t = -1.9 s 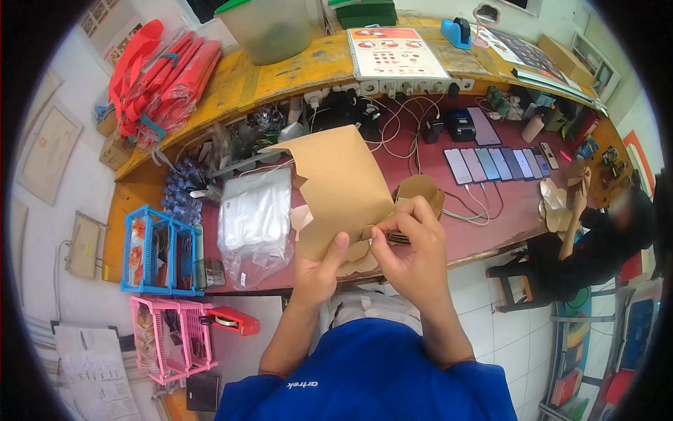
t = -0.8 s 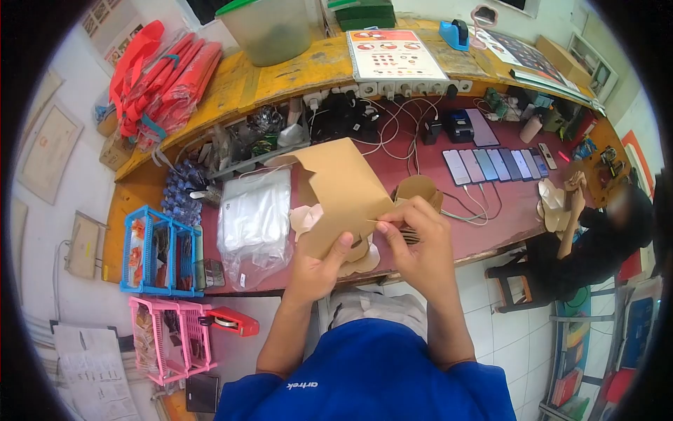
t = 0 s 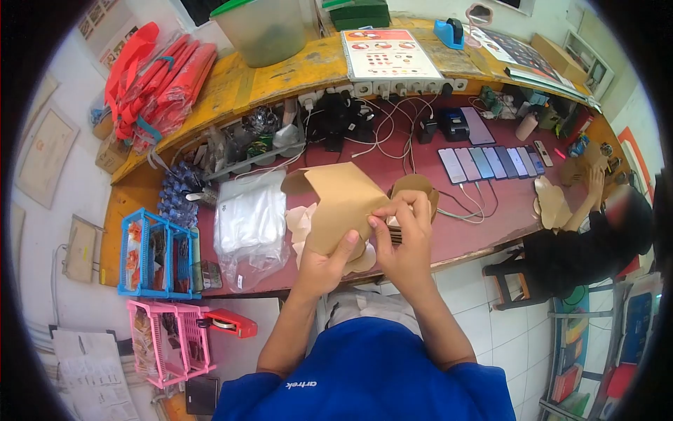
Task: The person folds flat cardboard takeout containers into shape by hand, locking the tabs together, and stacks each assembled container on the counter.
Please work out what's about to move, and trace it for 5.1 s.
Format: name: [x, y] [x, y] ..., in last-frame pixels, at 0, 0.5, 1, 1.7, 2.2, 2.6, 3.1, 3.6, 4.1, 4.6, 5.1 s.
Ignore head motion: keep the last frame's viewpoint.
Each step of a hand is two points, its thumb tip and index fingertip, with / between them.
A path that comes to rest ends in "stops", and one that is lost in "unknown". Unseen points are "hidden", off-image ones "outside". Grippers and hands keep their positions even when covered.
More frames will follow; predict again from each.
brown cardboard takeout container: [339, 206] [335, 213] [336, 229] [354, 256] [355, 255] [347, 251] [346, 232] [344, 252] [346, 253] [345, 246] [345, 243]
left hand: [351, 231]/[352, 209] [338, 243]/[333, 214] [344, 265]/[347, 254] [354, 229]/[353, 225] [350, 217]/[350, 217] [332, 209]/[313, 185] [320, 239]/[333, 215] [337, 241]/[347, 222] [340, 244]/[349, 221] [340, 237]/[350, 215] [344, 232]/[349, 218]
right hand: [377, 217]/[380, 209] [366, 239]/[379, 211] [362, 237]/[363, 207] [360, 231]/[363, 224] [368, 228]/[370, 223] [364, 223]/[367, 218] [375, 209]/[378, 202] [374, 244]/[360, 231] [384, 247]/[370, 231] [383, 243]/[366, 227] [377, 234]/[365, 222]

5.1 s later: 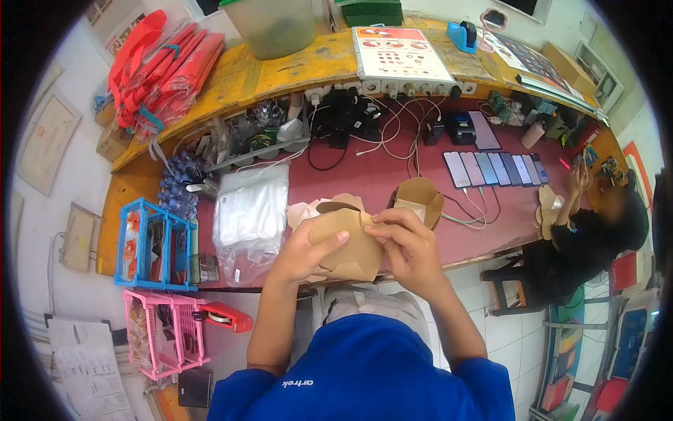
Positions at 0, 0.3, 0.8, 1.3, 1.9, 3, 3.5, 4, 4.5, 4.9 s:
brown cardboard takeout container: [347, 246] [354, 248] [353, 252] [330, 231] [347, 235] [406, 204] [431, 194] [422, 198] [421, 203] [416, 203]
left hand: [346, 235]/[353, 220] [354, 241]/[361, 229] [358, 245]/[362, 232] [352, 253]/[359, 241] [360, 284]/[368, 276] [376, 244]/[375, 168] [399, 198]/[394, 179] [405, 212]/[403, 173] [398, 226]/[402, 187] [398, 193]/[389, 185]
right hand: [380, 239]/[369, 227] [379, 230]/[377, 220] [374, 239]/[374, 232] [368, 250]/[371, 244] [366, 261]/[373, 215] [405, 252]/[436, 187] [429, 224]/[450, 179] [428, 243]/[436, 187] [434, 238]/[443, 179] [433, 209]/[434, 180]

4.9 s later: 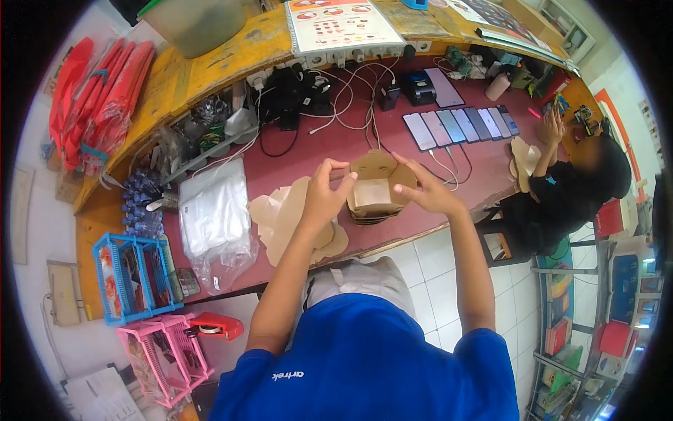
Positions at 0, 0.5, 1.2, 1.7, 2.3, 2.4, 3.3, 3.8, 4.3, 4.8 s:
brown cardboard takeout container: [288, 218] [288, 218] [288, 218] [274, 222] [251, 218] [241, 224] [196, 251] [177, 245] [153, 230] [173, 224]
left hand: [355, 175]/[345, 167] [361, 202]/[338, 171] [318, 238]/[303, 216] [276, 245]/[264, 245] [255, 239]/[249, 230] [243, 243]/[236, 229] [184, 233]/[170, 220] [204, 231]/[195, 214] [190, 260]/[183, 230] [206, 261]/[204, 237]
right hand: [396, 186]/[394, 154] [397, 201]/[405, 168] [433, 227]/[430, 227] [321, 224]/[330, 219] [306, 243]/[320, 220] [299, 232]/[319, 214] [278, 207]/[278, 195] [256, 232]/[243, 218] [221, 275]/[197, 267] [200, 243]/[192, 200]

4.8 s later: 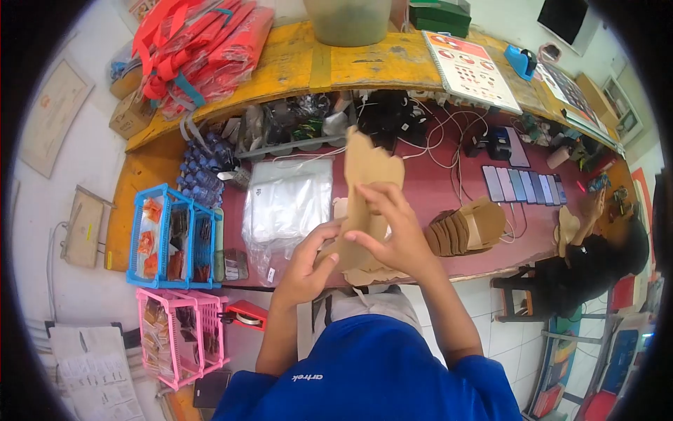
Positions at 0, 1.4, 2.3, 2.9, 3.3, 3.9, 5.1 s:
brown cardboard takeout container: [363, 205] [373, 262] [361, 194] [359, 174] [374, 178] [379, 183] [370, 205]
left hand: [335, 252]/[339, 228] [370, 214]/[367, 212] [348, 219]/[349, 197] [353, 219]/[351, 192] [367, 219]/[372, 201] [369, 225]/[374, 201] [371, 228]/[372, 211]
right hand: [350, 233]/[358, 186] [384, 219]/[381, 212] [381, 238]/[388, 231] [395, 229]/[400, 223] [394, 222]/[400, 215] [401, 221]/[405, 215] [390, 233]/[405, 215]

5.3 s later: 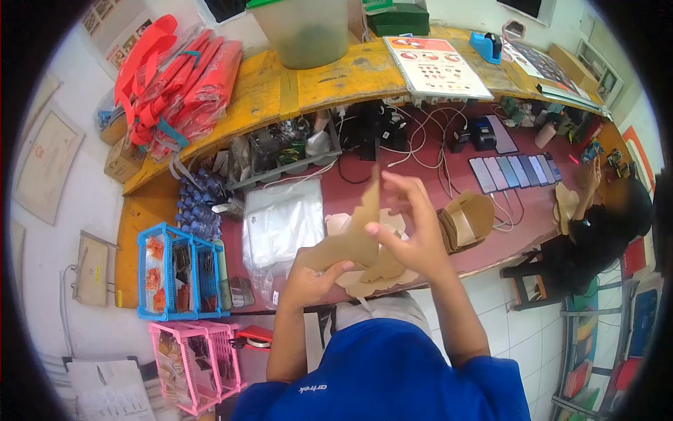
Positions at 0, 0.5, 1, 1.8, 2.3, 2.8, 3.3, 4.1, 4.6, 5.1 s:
brown cardboard takeout container: [352, 238] [344, 216] [355, 247] [362, 262] [368, 256] [362, 249] [368, 250] [365, 246] [367, 246] [364, 252]
left hand: [346, 258]/[344, 239] [306, 267]/[298, 229] [344, 248]/[342, 244] [356, 232]/[350, 232] [359, 219]/[353, 213] [344, 243]/[357, 222] [360, 242]/[363, 218] [363, 235]/[363, 210] [370, 242]/[372, 223] [365, 244]/[370, 228]
right hand: [367, 229]/[384, 176] [365, 240]/[379, 219] [356, 251]/[359, 220] [366, 236]/[367, 232] [378, 225]/[380, 221] [382, 217]/[384, 205] [406, 231]/[388, 220] [402, 237]/[384, 220] [393, 231]/[386, 217] [381, 239]/[386, 229]

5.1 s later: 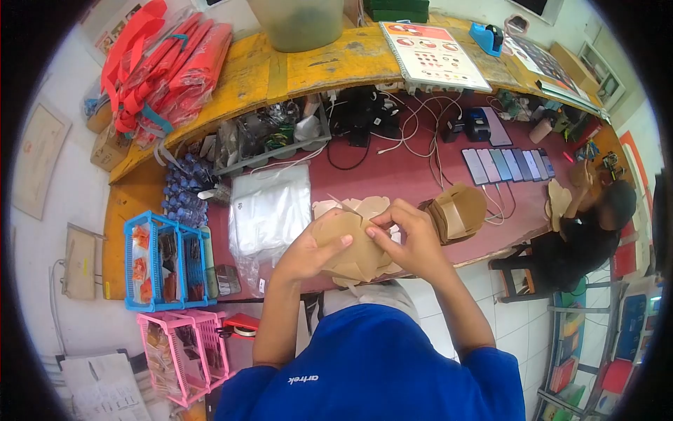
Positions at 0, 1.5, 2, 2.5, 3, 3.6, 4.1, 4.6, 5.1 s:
brown cardboard takeout container: [350, 244] [348, 233] [356, 240] [364, 219] [377, 229] [394, 229] [403, 226] [397, 229] [393, 230]
left hand: [351, 236]/[357, 219] [368, 240]/[364, 215] [357, 255]/[361, 223] [362, 238]/[367, 213] [375, 207]/[371, 183] [388, 209]/[385, 202] [401, 203]/[398, 201] [392, 205]/[392, 205] [394, 207]/[395, 204]
right hand: [369, 232]/[374, 221] [368, 257]/[374, 218] [366, 253]/[366, 219] [370, 236]/[373, 213] [385, 212]/[388, 198] [394, 209]/[397, 204] [408, 208]/[407, 201] [404, 209]/[403, 205] [401, 211]/[402, 207]

